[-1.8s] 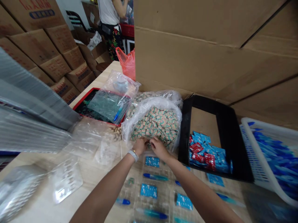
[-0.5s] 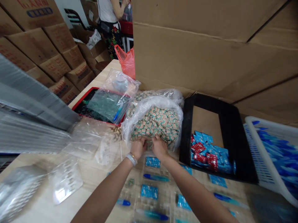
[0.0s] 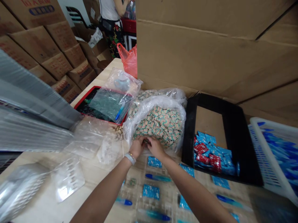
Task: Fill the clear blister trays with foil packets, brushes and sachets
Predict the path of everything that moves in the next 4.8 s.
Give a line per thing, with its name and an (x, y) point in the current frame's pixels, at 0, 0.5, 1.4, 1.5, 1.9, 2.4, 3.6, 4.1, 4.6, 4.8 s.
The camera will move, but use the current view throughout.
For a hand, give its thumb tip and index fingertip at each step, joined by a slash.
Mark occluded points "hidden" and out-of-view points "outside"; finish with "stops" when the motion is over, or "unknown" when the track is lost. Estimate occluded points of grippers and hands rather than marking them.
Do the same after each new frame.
small stack of beige-green sachets: (146, 142) (145, 143) (147, 141) (149, 141) (152, 146) (150, 147) (155, 145) (150, 143) (149, 144) (145, 144)
left hand: (143, 143)/(148, 139) (143, 143)/(146, 142) (145, 141)/(148, 140) (145, 142)/(147, 142) (145, 144)/(148, 143) (147, 149)/(150, 147) (145, 149)/(149, 147) (140, 147)/(144, 147) (140, 150)/(144, 148) (141, 152)/(145, 150)
right hand: (148, 144)/(145, 139) (148, 145)/(146, 143) (150, 141)/(147, 140) (151, 141)/(148, 139) (153, 147)/(150, 145) (153, 149)/(150, 147) (157, 149)/(153, 149) (152, 147)/(149, 147) (149, 145)/(148, 141) (146, 144)/(145, 141)

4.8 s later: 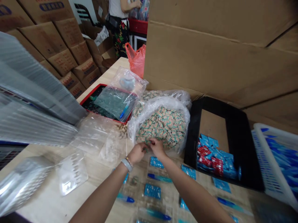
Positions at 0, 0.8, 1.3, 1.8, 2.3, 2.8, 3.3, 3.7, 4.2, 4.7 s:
small stack of beige-green sachets: hidden (149, 148) (152, 149) (152, 148) (153, 150) (151, 148) (170, 196) (171, 196) (170, 196) (170, 203)
small stack of beige-green sachets: (149, 143) (155, 145) (156, 145) (157, 145) (158, 146) (168, 150) (201, 222) outside outside outside
left hand: (145, 151)/(149, 149) (150, 151)/(154, 150) (152, 152)/(157, 152) (154, 152)/(158, 152) (155, 150)/(158, 150) (155, 155)/(157, 152) (174, 203)/(175, 202) (175, 204)/(176, 203) (173, 202)/(175, 198) (170, 209)/(175, 199)
right hand: (149, 143)/(148, 140) (157, 147)/(154, 144) (158, 147)/(154, 144) (159, 148)/(155, 145) (161, 147)/(157, 145) (166, 152)/(164, 151) outside/(200, 222) outside outside (177, 214)/(174, 202)

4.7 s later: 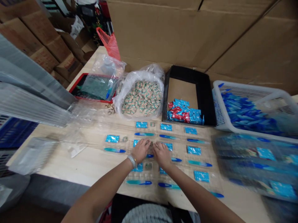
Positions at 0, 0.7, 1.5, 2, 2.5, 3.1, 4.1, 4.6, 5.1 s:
small stack of beige-green sachets: hidden hidden (133, 115) (136, 114) (136, 115) (136, 113) (137, 113) (137, 113) (143, 114)
left hand: (148, 148)/(153, 142) (129, 111)/(130, 109) (131, 115)/(132, 114) (131, 114)/(133, 114) (133, 115)/(135, 114) (133, 113)/(135, 113) (130, 113)/(132, 113) (134, 111)/(134, 111) (134, 112)/(134, 112)
right hand: (154, 149)/(152, 145) (143, 114)/(144, 117) (136, 115)/(133, 114) (138, 115)/(135, 115) (139, 116)/(135, 115) (136, 113)/(136, 113) (138, 114)/(136, 114) (139, 114)/(137, 114) (143, 114)/(141, 114)

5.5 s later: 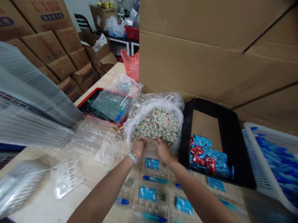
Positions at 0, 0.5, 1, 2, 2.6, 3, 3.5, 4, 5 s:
small stack of beige-green sachets: hidden (149, 146) (147, 148) (152, 141) (144, 144) (145, 143) (145, 145) (146, 146) (207, 180)
small stack of beige-green sachets: (156, 142) (152, 147) (152, 148) (159, 144) (155, 146) (156, 146) (154, 148) (153, 149) outside
left hand: (145, 145)/(147, 144) (148, 148)/(151, 148) (146, 149)/(150, 148) (155, 143)/(154, 143) (145, 146)/(148, 144) (143, 147)/(148, 140) (144, 148)/(148, 142) (146, 148)/(149, 144) (210, 186)/(211, 180)
right hand: (157, 145)/(152, 142) (155, 149)/(151, 147) (154, 151)/(150, 148) (158, 144)/(157, 144) (156, 147)/(150, 142) (157, 149)/(153, 148) (156, 152)/(152, 149) (156, 152)/(151, 150) outside

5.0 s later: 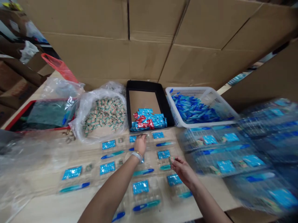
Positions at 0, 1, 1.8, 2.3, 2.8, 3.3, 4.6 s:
small stack of beige-green sachets: (172, 160) (170, 133) (148, 138) (148, 139) (169, 135) stops
left hand: (146, 138)/(148, 135) (146, 139)/(148, 134) (144, 140)/(147, 135) (144, 140)/(147, 135) (145, 142)/(149, 137) (132, 143)/(136, 138) (88, 132)/(91, 131)
right hand: (172, 159)/(172, 158) (173, 135)/(171, 130) (151, 139)/(148, 138) (148, 140)/(146, 139) (165, 135)/(164, 132) (154, 139)/(153, 136) (98, 127)/(96, 129)

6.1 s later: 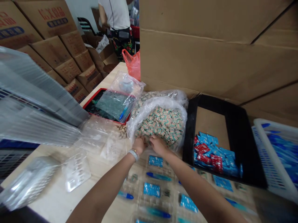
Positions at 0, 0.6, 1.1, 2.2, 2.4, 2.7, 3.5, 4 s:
small bunch of beige-green sachets: (149, 141) (151, 144) (149, 142) (146, 143) (145, 142) (146, 142) (148, 142) (164, 144)
left hand: (146, 144)/(146, 140) (147, 146)/(149, 145) (146, 144)/(149, 141) (142, 140)/(145, 139) (142, 141)/(145, 140) (142, 142)/(146, 140) (145, 143)/(148, 142) (147, 144)/(150, 142)
right hand: (153, 142)/(149, 143) (154, 147)/(150, 146) (152, 146)/(148, 145) (148, 146)/(146, 143) (148, 145)/(145, 144) (149, 146)/(145, 144) (151, 145)/(148, 143) (166, 147)/(162, 145)

